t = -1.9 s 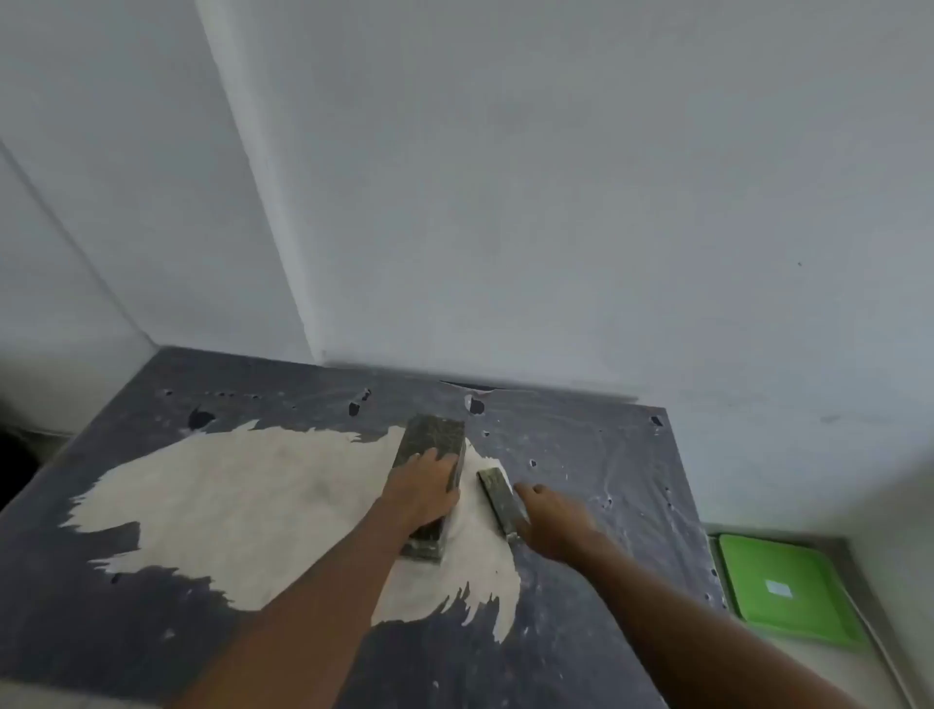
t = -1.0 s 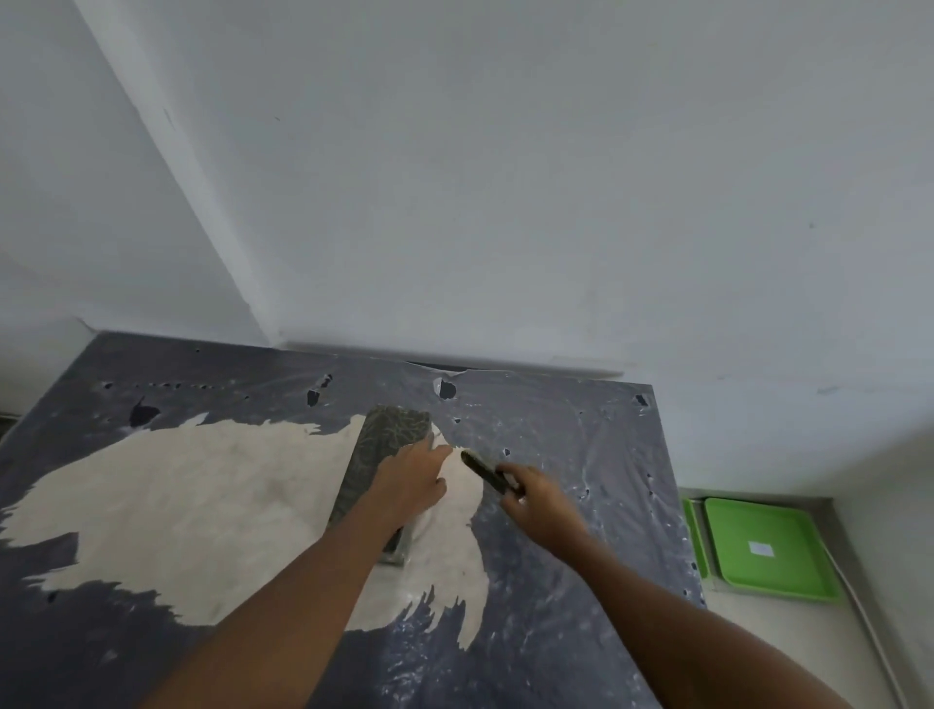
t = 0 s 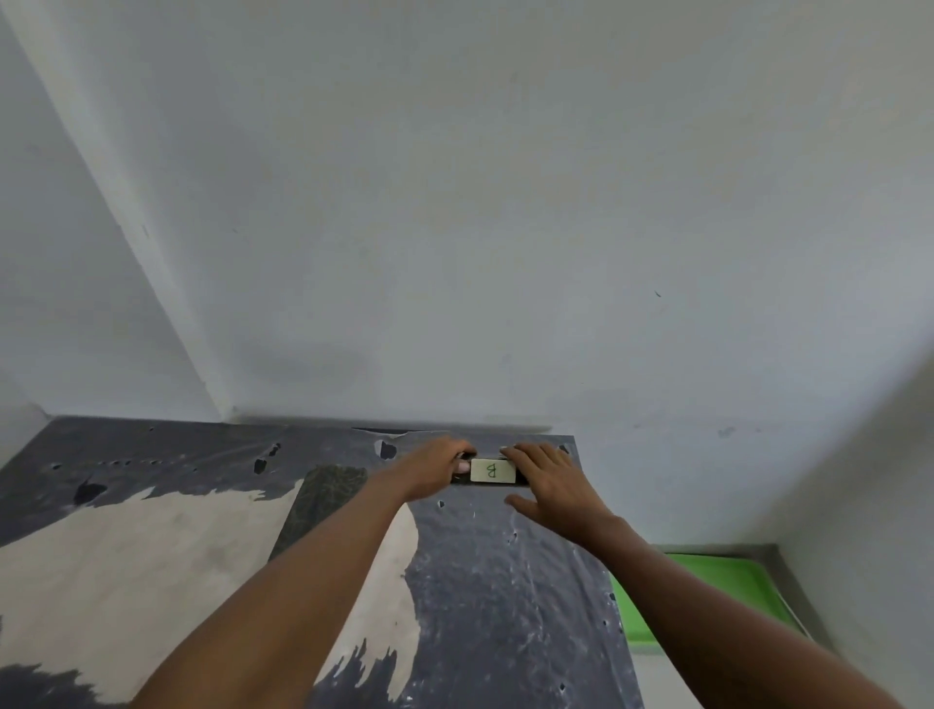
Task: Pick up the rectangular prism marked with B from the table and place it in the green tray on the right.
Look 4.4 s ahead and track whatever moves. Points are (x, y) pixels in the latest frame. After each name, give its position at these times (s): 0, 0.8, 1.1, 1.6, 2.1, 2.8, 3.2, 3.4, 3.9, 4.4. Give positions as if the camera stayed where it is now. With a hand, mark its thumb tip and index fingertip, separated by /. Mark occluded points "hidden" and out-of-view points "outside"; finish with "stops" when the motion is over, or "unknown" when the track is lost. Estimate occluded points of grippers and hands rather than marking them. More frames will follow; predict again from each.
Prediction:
small black block labeled B: (490, 471) (512, 412) (524, 410) (585, 470) (733, 596) outside (908, 617) (845, 614) (748, 634) (728, 608)
left hand: (465, 462)/(471, 454) (502, 412)/(505, 389) (519, 400)/(531, 377) (559, 465)/(560, 448) (692, 586)/(697, 567) (886, 593)/(869, 582) (844, 634)/(825, 617) (794, 622)/(781, 608) (714, 640)/(706, 623) (697, 616)/(692, 601)
right hand: (507, 499)/(505, 448) (512, 434)/(537, 383) (543, 419)/(537, 378) (605, 486)/(603, 448) (758, 620)/(752, 570) outside (928, 628)/(901, 596) (860, 623)/(843, 597) (756, 641)/(749, 622) (736, 615)/(731, 601)

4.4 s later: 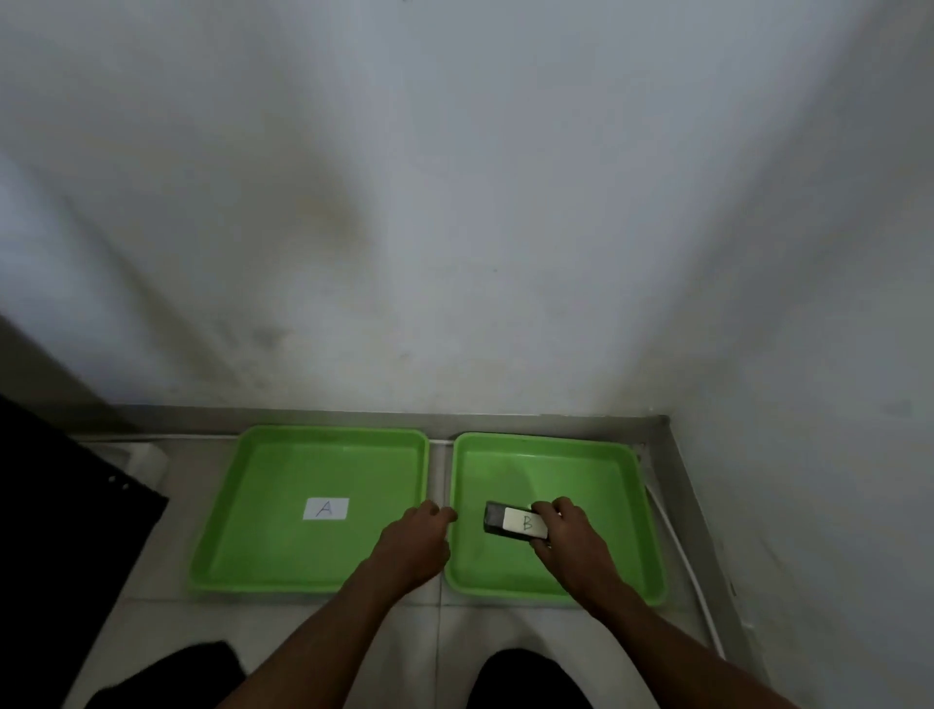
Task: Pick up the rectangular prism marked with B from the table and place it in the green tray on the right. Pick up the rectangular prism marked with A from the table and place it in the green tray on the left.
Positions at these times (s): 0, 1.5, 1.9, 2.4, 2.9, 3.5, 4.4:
small black block labeled B: (520, 523) (514, 473) stops
left hand: (441, 540)/(451, 509) (362, 501)/(386, 457) outside/(141, 102) unknown
right hand: (532, 537)/(534, 510) (496, 483)/(497, 438) (567, 166)/(545, 39) unknown

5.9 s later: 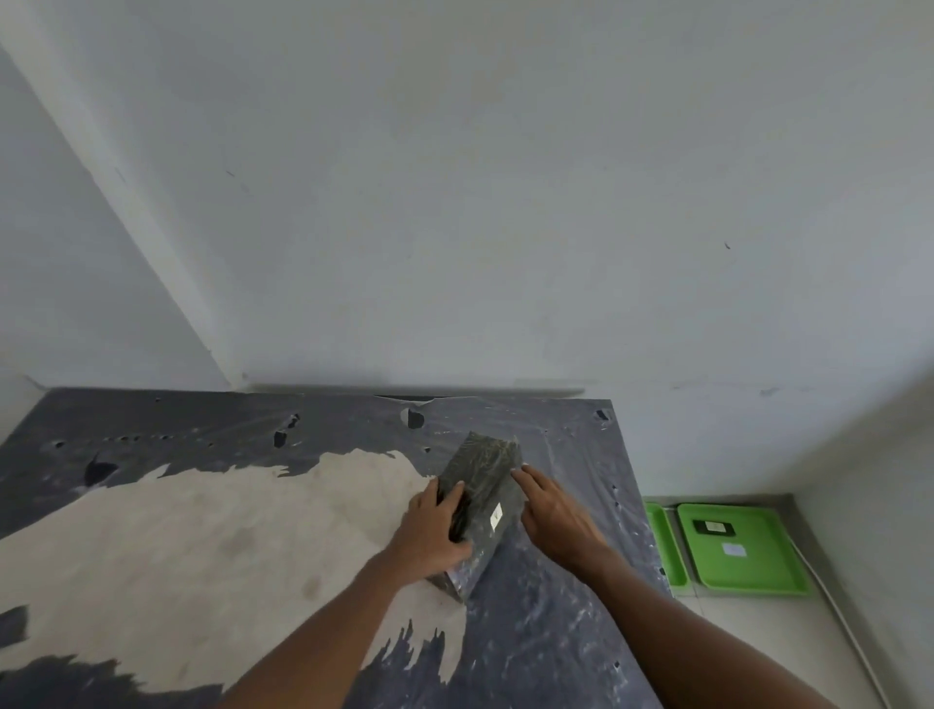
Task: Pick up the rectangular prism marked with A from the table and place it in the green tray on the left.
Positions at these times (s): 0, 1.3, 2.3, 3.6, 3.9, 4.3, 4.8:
large black wrapped block labeled A: (474, 513) (464, 530) (486, 548) (782, 651) (866, 625) (877, 630) (743, 579)
left hand: (473, 544)/(461, 482) (447, 530)/(421, 512) (464, 597)/(457, 496) outside/(720, 596) (867, 704)/(809, 577) (888, 696)/(829, 587) (737, 617)/(715, 547)
right hand: (531, 505)/(515, 467) (446, 527)/(469, 487) (517, 591)/(509, 498) outside/(861, 603) outside outside (801, 595)/(794, 563)

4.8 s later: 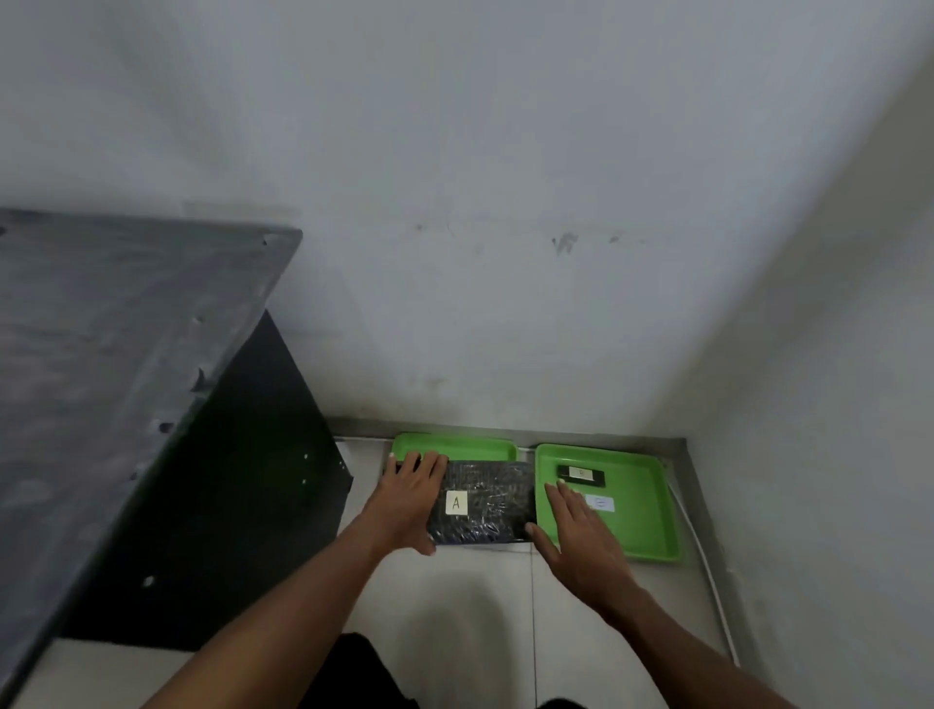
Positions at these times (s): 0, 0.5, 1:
large black wrapped block labeled A: (476, 501) (460, 504) (454, 469)
left hand: (438, 550)/(441, 454) (431, 538)/(439, 470) (430, 495)/(435, 438)
right hand: (530, 524)/(550, 483) (490, 531)/(509, 495) (473, 521)/(495, 492)

